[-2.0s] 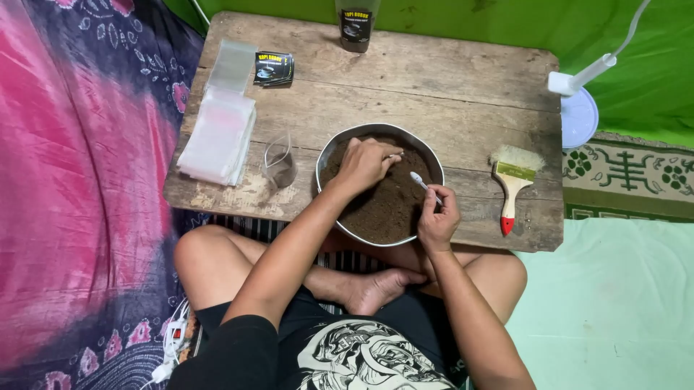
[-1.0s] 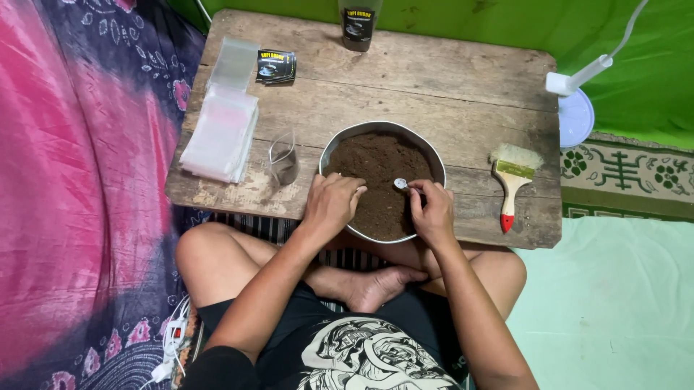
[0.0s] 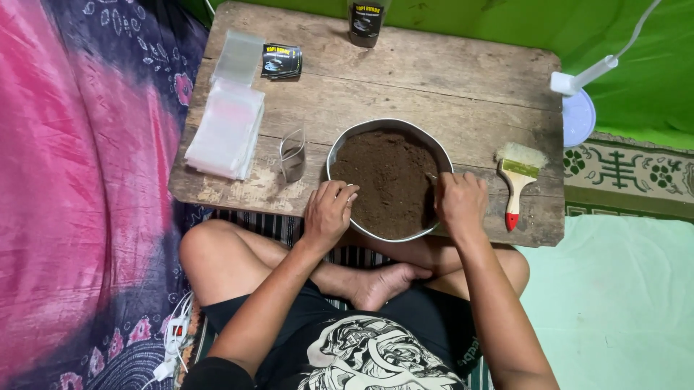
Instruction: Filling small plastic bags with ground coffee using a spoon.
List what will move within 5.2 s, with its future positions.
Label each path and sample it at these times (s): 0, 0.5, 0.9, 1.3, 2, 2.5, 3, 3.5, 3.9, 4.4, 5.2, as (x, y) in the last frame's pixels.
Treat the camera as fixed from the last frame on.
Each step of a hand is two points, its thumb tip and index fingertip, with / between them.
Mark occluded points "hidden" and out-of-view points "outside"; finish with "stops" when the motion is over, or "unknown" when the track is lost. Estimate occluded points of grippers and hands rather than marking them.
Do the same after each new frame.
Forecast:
small white plastic spoon: (432, 178) (399, 196) (388, 228) (393, 209) (401, 180) (403, 177) (406, 175) (408, 172) (408, 173) (427, 161) (414, 170)
right hand: (442, 184)/(442, 188) (410, 200)/(406, 197) (399, 230)/(395, 226) (411, 184)/(417, 185) (402, 183)/(411, 185) (399, 178)/(401, 180) (422, 184)/(422, 184) (412, 175)/(414, 177) (414, 184)/(419, 183) (434, 171)/(438, 171) (425, 169)/(423, 170)

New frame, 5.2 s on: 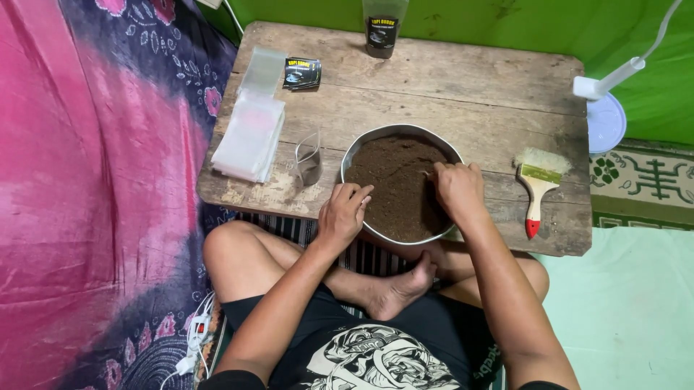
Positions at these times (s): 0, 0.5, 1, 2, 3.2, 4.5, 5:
small white plastic spoon: (428, 174) (416, 162) hidden hidden (412, 194) (426, 183) (435, 181)
small white plastic spoon: hidden hidden hidden hidden (377, 191) (394, 152) (390, 158)
left hand: (368, 198)/(371, 189) (367, 198)/(370, 189) (365, 198)/(368, 189) (385, 202)/(381, 201) (379, 196)/(379, 194) (389, 155)/(387, 158) (375, 179)/(374, 182)
right hand: (439, 173)/(438, 175) (423, 166)/(425, 169) (393, 176)/(395, 185) (419, 218)/(420, 221) (420, 198)/(428, 203) (434, 185)/(443, 193) (440, 182)/(446, 190)

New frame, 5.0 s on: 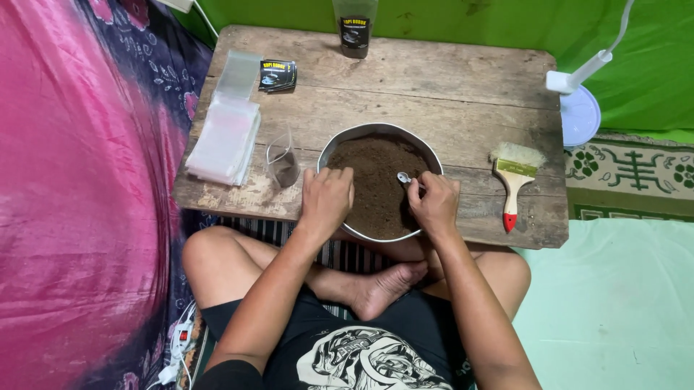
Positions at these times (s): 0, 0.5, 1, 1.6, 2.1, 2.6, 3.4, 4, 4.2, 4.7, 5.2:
small white plastic spoon: (408, 180) (410, 180) (400, 140) (392, 177) (375, 192) (385, 188) (385, 205) (396, 179) (400, 170) (400, 175) (400, 180)
small white plastic spoon: (364, 159) (361, 165) (357, 172) (352, 172) (350, 172) (351, 170) (350, 169) (349, 170) (348, 171) (350, 171) (353, 165)
left hand: (348, 179)/(347, 183) (363, 154)/(363, 154) (353, 172)/(357, 169) (349, 174)/(353, 171) (348, 173)/(352, 170) (349, 173)/(352, 170) (348, 173)/(351, 168) (347, 174)/(350, 170) (345, 174)/(349, 171) (348, 175)/(351, 172) (351, 165)/(355, 162)
right hand: (413, 181)/(420, 189) (415, 181)/(420, 186) (412, 146)/(411, 145) (405, 182)/(407, 180) (381, 194)/(380, 195) (396, 193)/(394, 198) (395, 206)/(396, 206) (404, 187)/(409, 186) (408, 172)/(415, 169) (381, 187)/(393, 194) (401, 183)/(410, 182)

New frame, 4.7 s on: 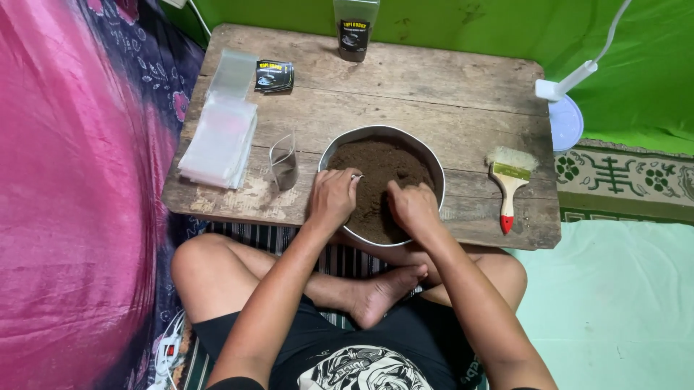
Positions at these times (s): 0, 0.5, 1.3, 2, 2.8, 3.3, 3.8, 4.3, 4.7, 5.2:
small white plastic spoon: (357, 175) (360, 170) hidden hidden (376, 173) (391, 177) (388, 210) (377, 201) (369, 193) (359, 185)
left hand: (355, 179)/(357, 177) (359, 170)/(362, 167) (361, 185)/(358, 185) (360, 191)/(354, 194) (376, 175)/(372, 177) (389, 175)/(388, 184) (387, 208)/(386, 210) (372, 160)/(372, 161) (353, 176)/(352, 179) (357, 189)/(353, 192)
right hand: (387, 192)/(398, 199) (406, 188)/(414, 187) (411, 186)/(418, 187) stops

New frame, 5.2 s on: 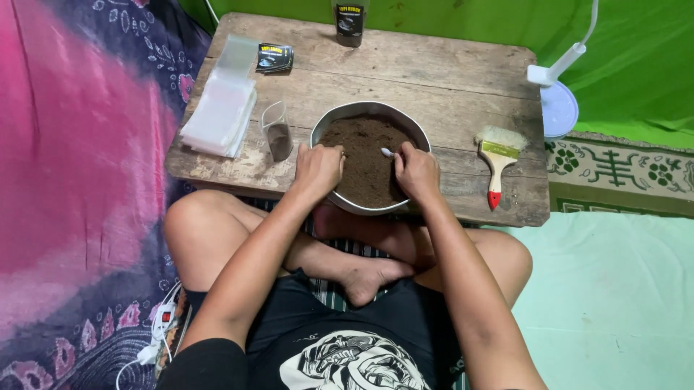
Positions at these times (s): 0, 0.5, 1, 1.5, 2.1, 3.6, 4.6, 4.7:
small white plastic spoon: (390, 154) (388, 155) (384, 155) (389, 150) (372, 166) (369, 182) (393, 146) (392, 150)
small white plastic spoon: (344, 154) (337, 148) (330, 141) (322, 135) (318, 123) (313, 117) (346, 134) (349, 141)
left hand: (342, 157)/(338, 161) (341, 157)/(339, 161) (340, 150)/(337, 156) (335, 148)/(339, 145) (331, 145)/(336, 143) (324, 140)/(333, 134) (348, 151)/(353, 152) (352, 160)/(358, 161)
right hand: (396, 157)/(402, 157) (395, 157)/(399, 157) (390, 155)/(396, 159) (395, 158)/(400, 158) (382, 175)/(385, 177) (376, 183)/(383, 185) (401, 150)/(401, 156) (383, 164)/(387, 171)

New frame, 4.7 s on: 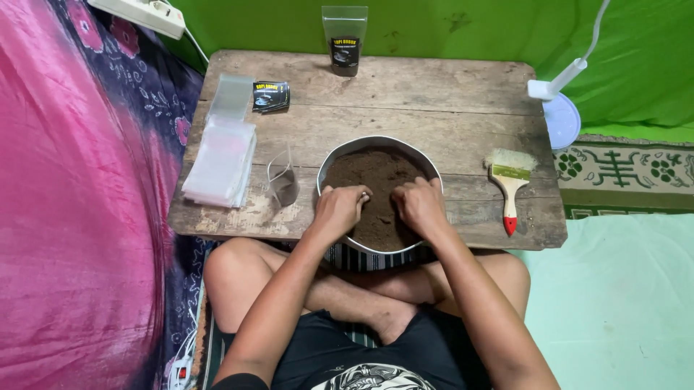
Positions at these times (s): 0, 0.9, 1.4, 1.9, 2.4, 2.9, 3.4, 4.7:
small white plastic spoon: (402, 180) (391, 213) (392, 217) (392, 217) (391, 215) (392, 216) (392, 218) (390, 207)
small white plastic spoon: (365, 194) (349, 181) (337, 168) stops
left hand: (363, 198)/(368, 197) (349, 181)/(349, 160) (317, 201)/(317, 184) (353, 144)/(359, 135) (359, 165)/(355, 155) (280, 198)/(235, 153) (286, 206)/(280, 147) (301, 207)/(276, 148)
right hand: (395, 197)/(398, 203) (394, 212)/(400, 210) (398, 214)/(396, 210) (400, 214)/(397, 212) (399, 212)/(396, 210) (400, 211)/(398, 208) (401, 213)/(400, 209) (400, 198)/(399, 205)

